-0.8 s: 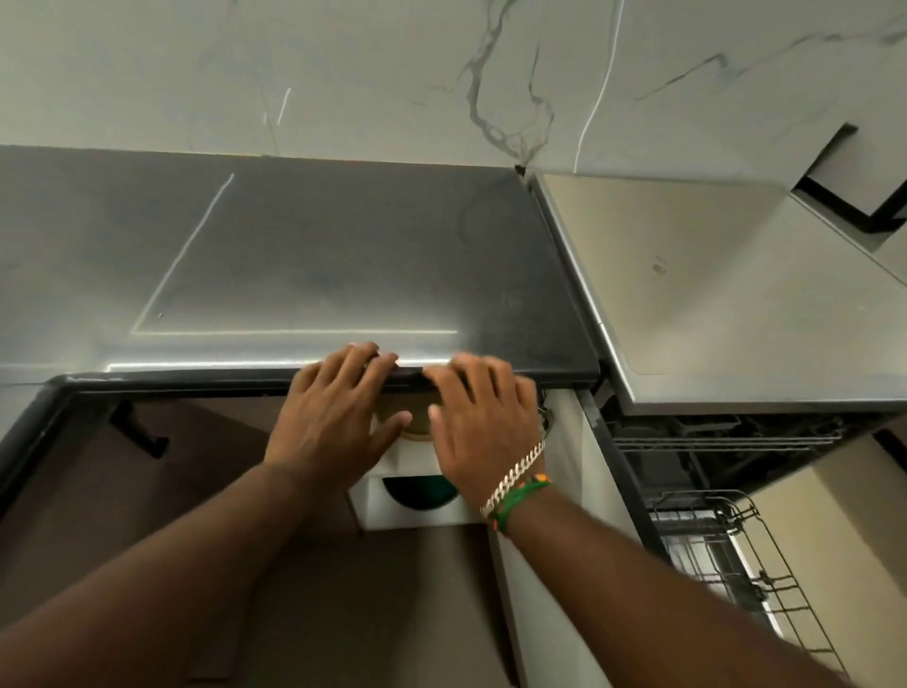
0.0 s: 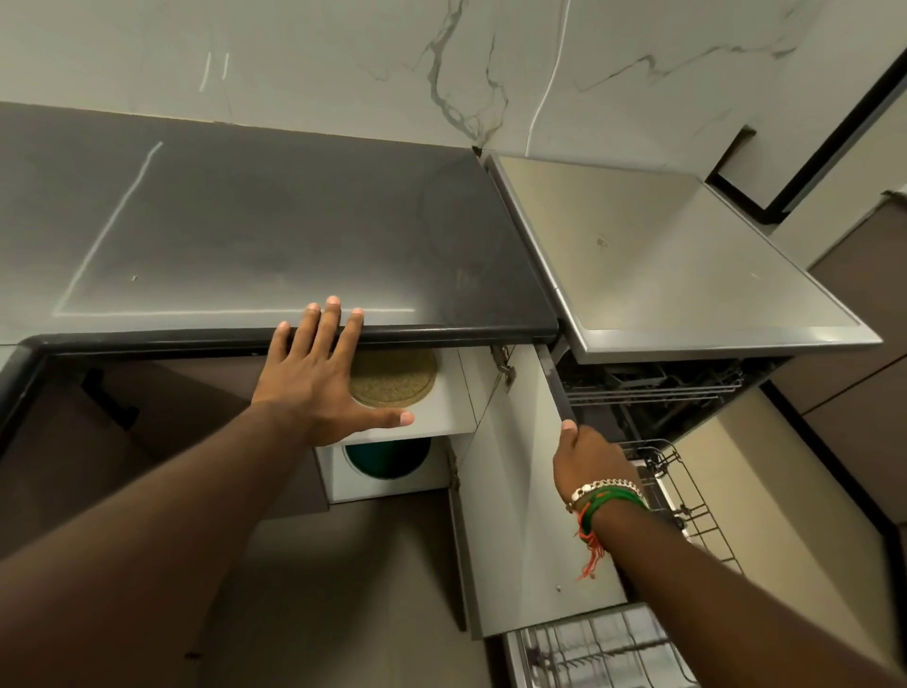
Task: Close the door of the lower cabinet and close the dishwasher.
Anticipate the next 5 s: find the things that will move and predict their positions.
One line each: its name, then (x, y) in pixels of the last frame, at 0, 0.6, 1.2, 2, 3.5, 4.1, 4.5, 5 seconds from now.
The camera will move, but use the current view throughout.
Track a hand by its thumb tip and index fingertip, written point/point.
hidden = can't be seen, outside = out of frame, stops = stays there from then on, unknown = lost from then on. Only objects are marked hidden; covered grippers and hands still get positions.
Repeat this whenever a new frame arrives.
brown cabinet door: (531, 496) (413, 463) (409, 425) (421, 423) (408, 475) stops
lower wire dishwasher rack: (652, 553) (652, 553) (652, 553) (652, 553) (652, 553) (674, 521) (609, 452) (579, 421)
left hand: (409, 410)/(355, 305) (368, 432)/(355, 308) (330, 364)/(349, 312) (332, 356)/(348, 314) outside/(690, 645) (649, 643)/(655, 639) (595, 508)/(587, 514) (561, 452)/(556, 453)
right hand: (569, 417)/(571, 441) (430, 380)/(433, 387) (411, 357)/(403, 362) (375, 373)/(390, 373) (722, 687)/outside (674, 618)/(661, 626) (616, 496)/(605, 502) (587, 443)/(597, 447)

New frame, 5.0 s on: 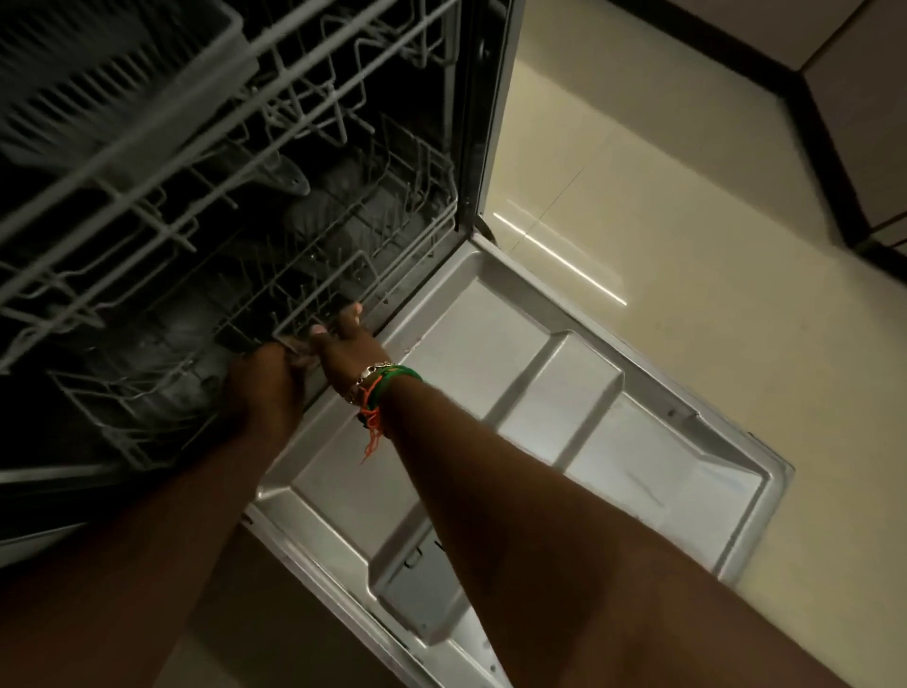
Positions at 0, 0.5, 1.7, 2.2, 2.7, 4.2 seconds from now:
lower wire dishwasher rack: (269, 291) (288, 301) (288, 301) (288, 301) (288, 301) hidden
steel dishwasher door: (517, 482) (517, 482) (493, 448) (564, 496) (589, 483) (302, 192)
left hand: (300, 364)/(299, 367) (368, 428)/(291, 363) outside unknown
right hand: (313, 326)/(356, 303) (447, 428)/(435, 348) (672, 677)/(657, 627) outside outside unknown

